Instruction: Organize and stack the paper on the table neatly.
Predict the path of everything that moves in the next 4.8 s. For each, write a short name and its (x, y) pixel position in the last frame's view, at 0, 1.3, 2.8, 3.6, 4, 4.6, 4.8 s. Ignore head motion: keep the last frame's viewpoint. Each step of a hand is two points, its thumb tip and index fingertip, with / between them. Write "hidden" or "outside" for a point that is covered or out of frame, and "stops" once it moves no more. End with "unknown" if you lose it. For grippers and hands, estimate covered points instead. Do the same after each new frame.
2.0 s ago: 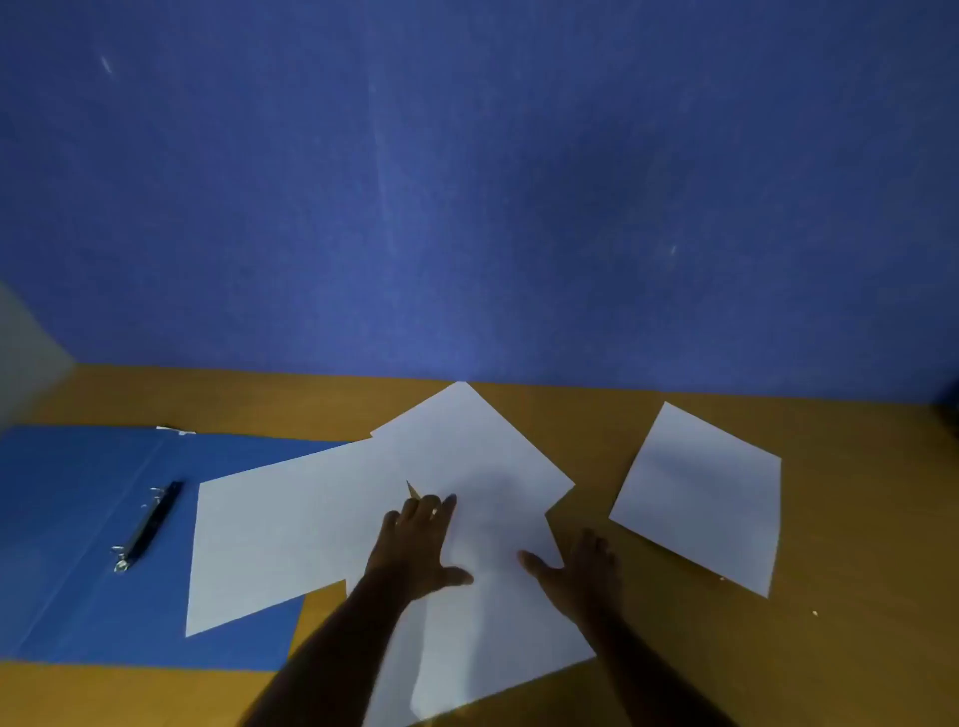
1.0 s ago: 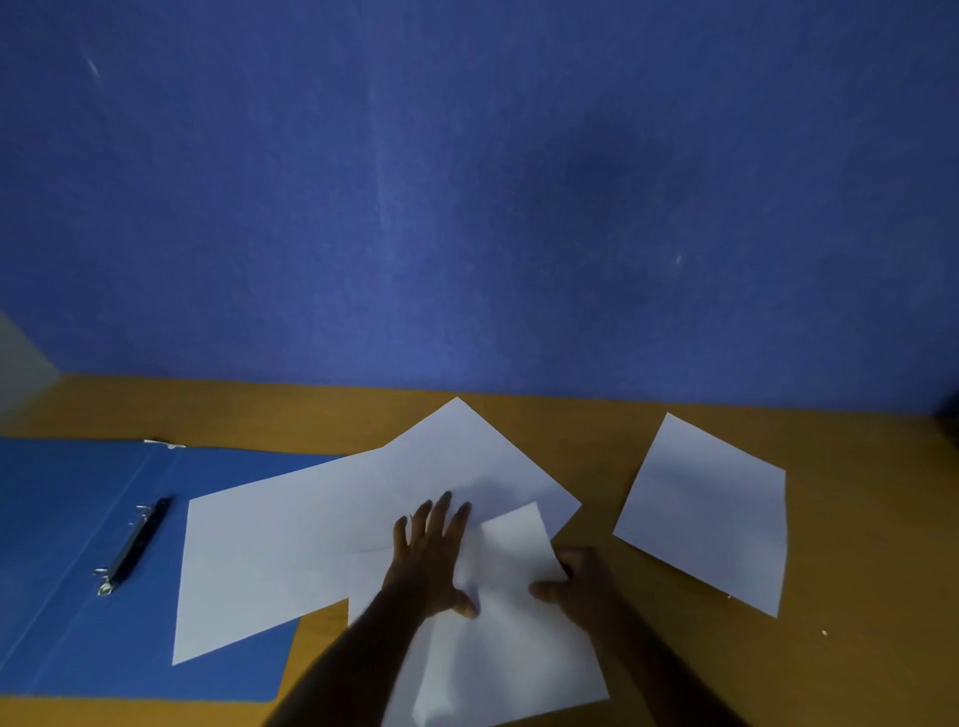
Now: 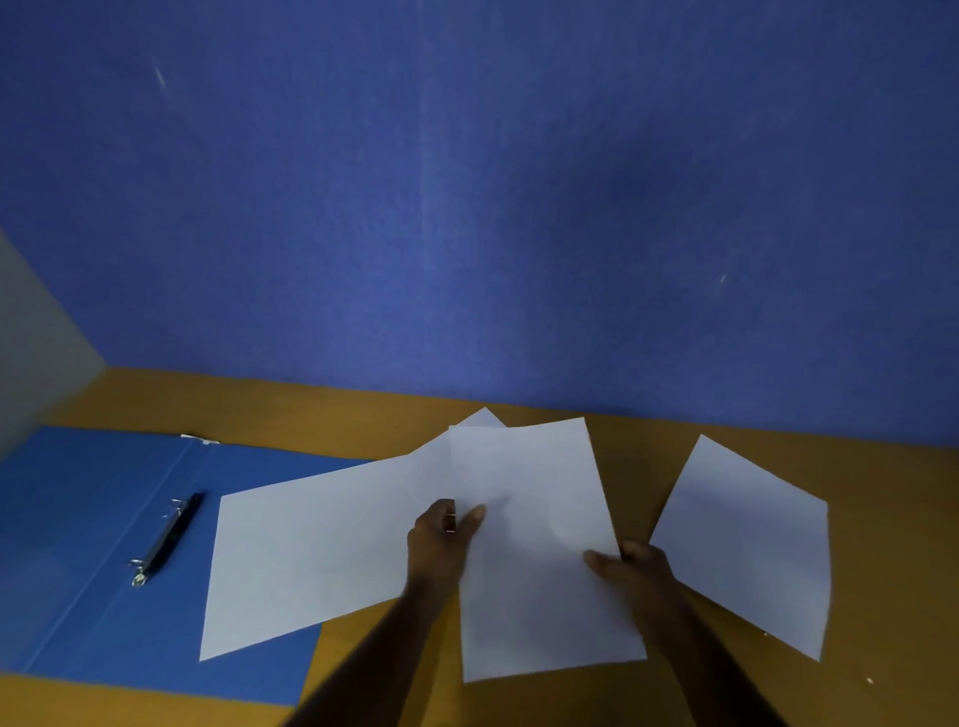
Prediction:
white paper sheet: (539, 547) (736, 456) (594, 545) (632, 486) (582, 430) (533, 481) (542, 488)
white paper sheet: (435, 457) (538, 538) hidden hidden hidden hidden hidden
white paper sheet: (312, 550) (312, 550) (312, 550) (484, 517) (531, 510) hidden hidden
left hand: (483, 506)/(471, 518) (464, 523)/(490, 510) (440, 569)/(388, 518) (444, 537)/(468, 502) (476, 448)/(470, 419) (482, 450)/(439, 403) (489, 455)/(471, 428)
right hand: (585, 559)/(587, 560) (737, 507)/(737, 516) (644, 552)/(642, 540) (668, 520)/(673, 508) (616, 505)/(607, 504) (587, 499)/(580, 482) (583, 497)/(589, 474)

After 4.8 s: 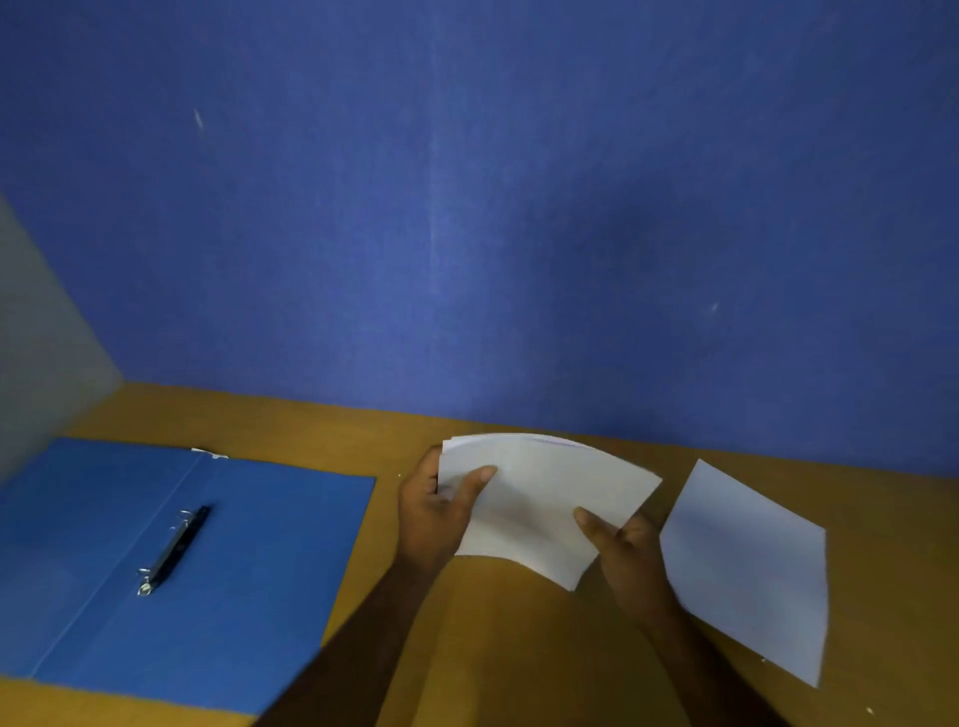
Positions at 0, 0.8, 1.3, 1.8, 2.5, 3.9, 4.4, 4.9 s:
white paper sheet: (539, 502) (503, 526) (503, 555) (503, 554) (527, 562) (558, 521) (560, 529) (559, 535)
white paper sheet: (752, 567) (752, 567) (752, 567) (768, 552) (653, 471) hidden hidden hidden
left hand: (489, 470)/(473, 444) (465, 489)/(451, 471) (456, 515)/(422, 453) (455, 519)/(459, 485) (489, 469)/(503, 495) (501, 482)/(485, 452) (506, 479)/(495, 463) (482, 452)/(497, 455)
right hand: (580, 514)/(586, 491) (645, 580)/(668, 539) (710, 610)/(709, 556) (746, 670)/(735, 600) (606, 575)/(589, 549) (608, 500)/(613, 484) (619, 487)/(632, 463) (651, 468)/(627, 466)

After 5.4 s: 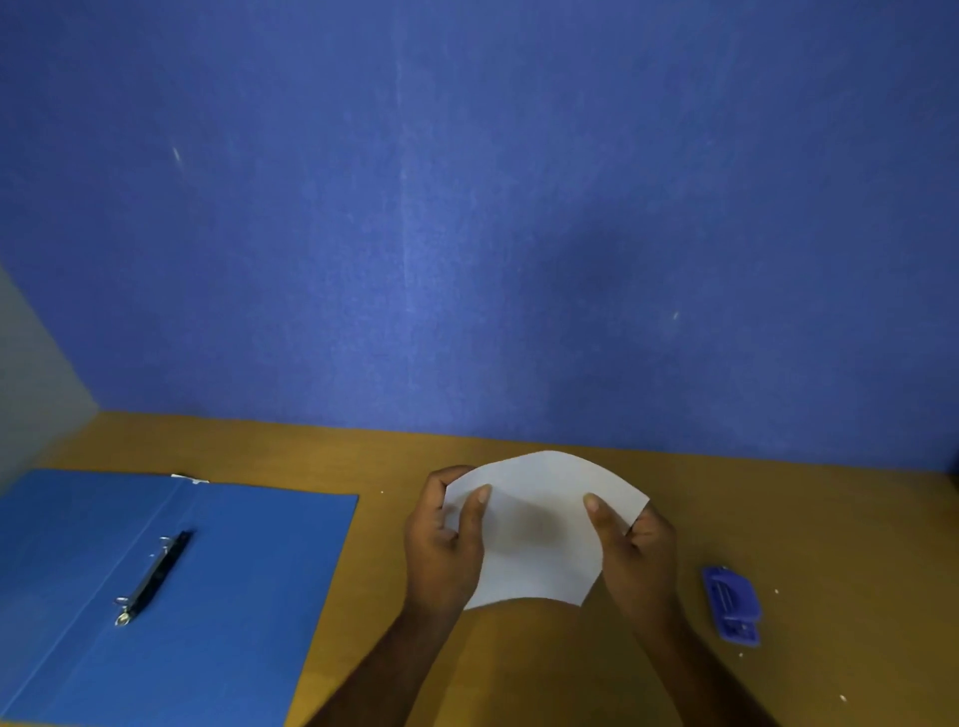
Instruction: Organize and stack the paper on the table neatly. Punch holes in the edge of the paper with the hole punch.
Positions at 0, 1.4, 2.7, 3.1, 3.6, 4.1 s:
white paper sheet: (539, 528) (598, 579) (655, 601) (660, 606) stops
left hand: (483, 490)/(478, 469) (552, 553)/(535, 543) (619, 571)/(586, 566) (625, 574)/(592, 570) stops
right hand: (592, 503)/(596, 484) (739, 581)/(733, 582) (746, 598)/(750, 602) (742, 595)/(749, 604) stops

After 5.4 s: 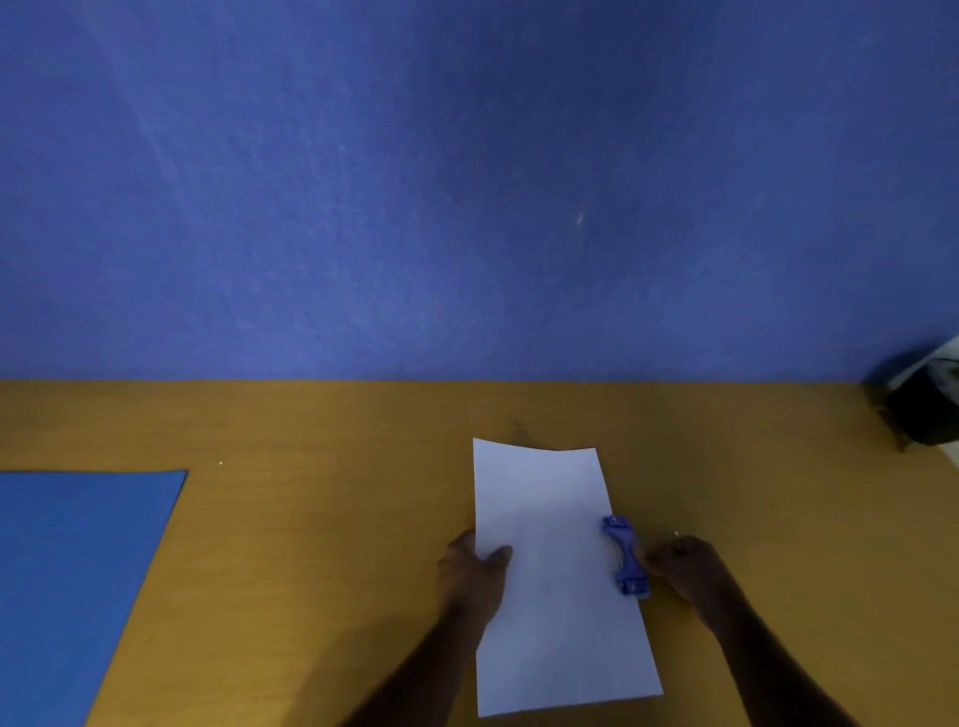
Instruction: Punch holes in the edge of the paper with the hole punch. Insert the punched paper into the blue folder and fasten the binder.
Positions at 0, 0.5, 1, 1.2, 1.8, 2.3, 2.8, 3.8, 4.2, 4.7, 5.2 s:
white paper sheet: (554, 570) (552, 570) (524, 568) (500, 568) (490, 564) (492, 567) (465, 609) (506, 599) (518, 600) (507, 580) (507, 580)
left hand: (512, 546)/(479, 531) (509, 542)/(478, 530) (482, 546)/(457, 536) (460, 547)/(440, 538) (447, 536)/(427, 524) (447, 531)/(387, 499) (445, 527)/(461, 521) (442, 590)/(446, 557) (471, 579)/(450, 538) (384, 569)/(358, 533) (84, 557)/(48, 534)

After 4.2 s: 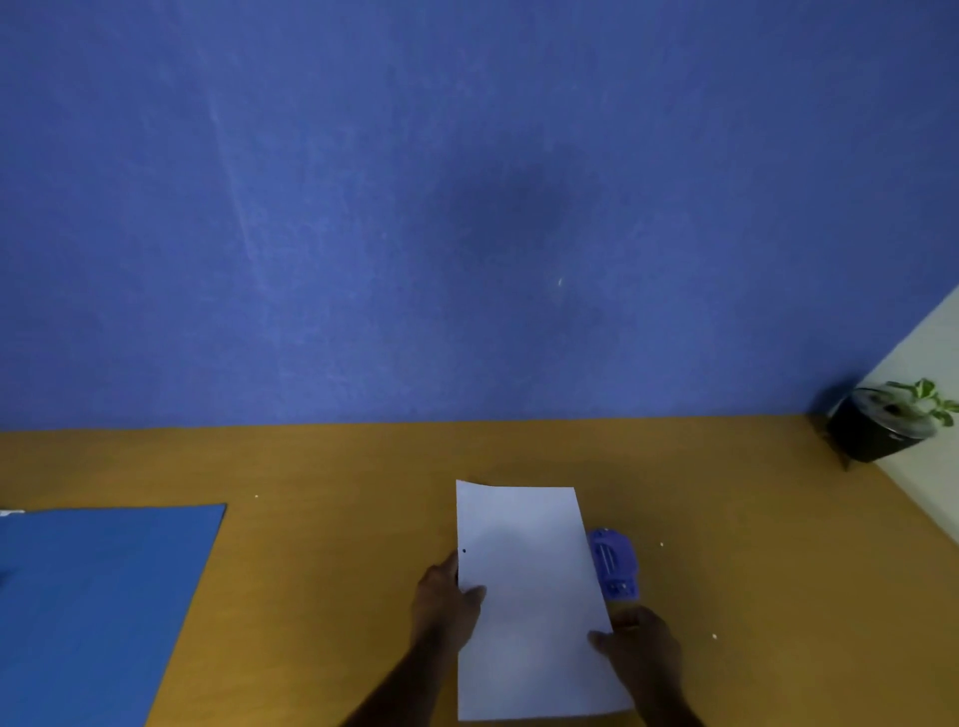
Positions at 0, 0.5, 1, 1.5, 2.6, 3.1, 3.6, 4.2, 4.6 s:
white paper sheet: (530, 597) (517, 576) stops
blue ring binder: (75, 612) (75, 612) (75, 612) (75, 612) (91, 632) (256, 614) (314, 618) stops
left hand: (488, 582)/(466, 551) (414, 572)/(388, 546) (155, 568)/(121, 551) (7, 612)/outside (156, 565)/(137, 558) (313, 561)/(285, 546) (360, 566)/(328, 546) (343, 644)/(322, 548) (322, 678)/(320, 545)
right hand: (586, 638)/(607, 628) (524, 601)/(547, 592) (232, 635)/(266, 620) (107, 646)/(130, 648) (321, 585)/(299, 579) (467, 591)/(452, 564) (515, 610)/(498, 588) (452, 592)/(479, 559) (336, 654)/(366, 539)

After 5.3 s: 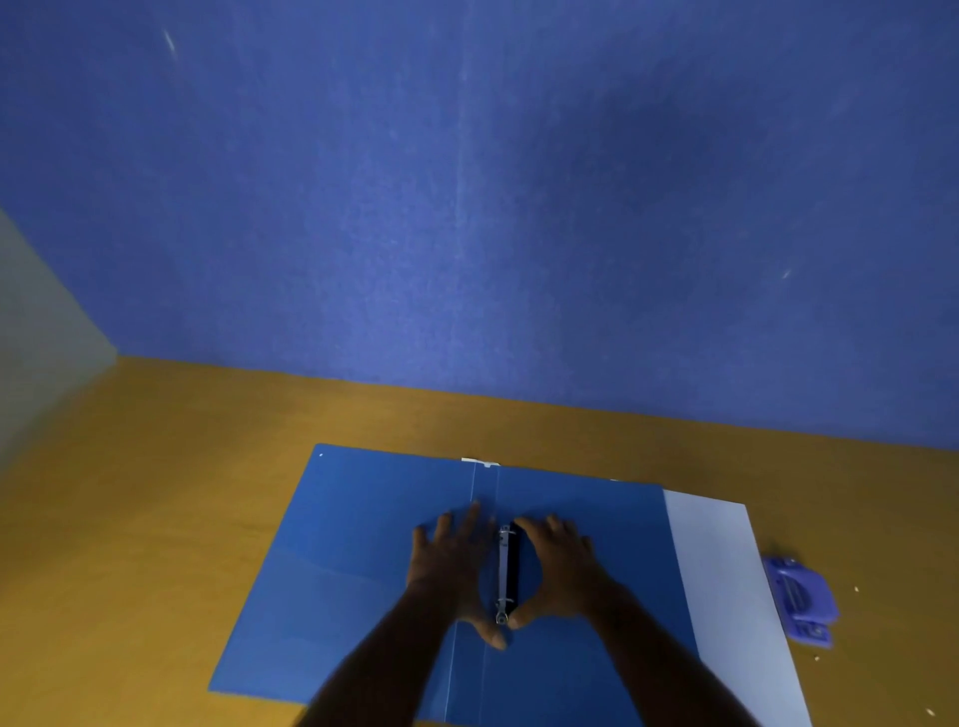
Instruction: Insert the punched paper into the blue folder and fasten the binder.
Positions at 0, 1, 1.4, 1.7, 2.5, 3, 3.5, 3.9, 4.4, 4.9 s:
left hand: (498, 646)/(490, 513) (497, 649)/(491, 514) (477, 654)/(483, 512) (494, 637)/(489, 509) (499, 614)/(504, 532) (496, 611)/(503, 529) (489, 609)/(496, 526) (524, 598)/(493, 501) (630, 632)/(621, 551) (636, 634)/(626, 556)
right hand: (511, 624)/(520, 515) (505, 633)/(510, 524) (484, 633)/(489, 516) (500, 614)/(513, 513) (505, 608)/(505, 529) (508, 609)/(506, 529) (515, 612)/(513, 527) (537, 611)/(552, 513) (698, 558)/(732, 509) (705, 550)/(751, 487)

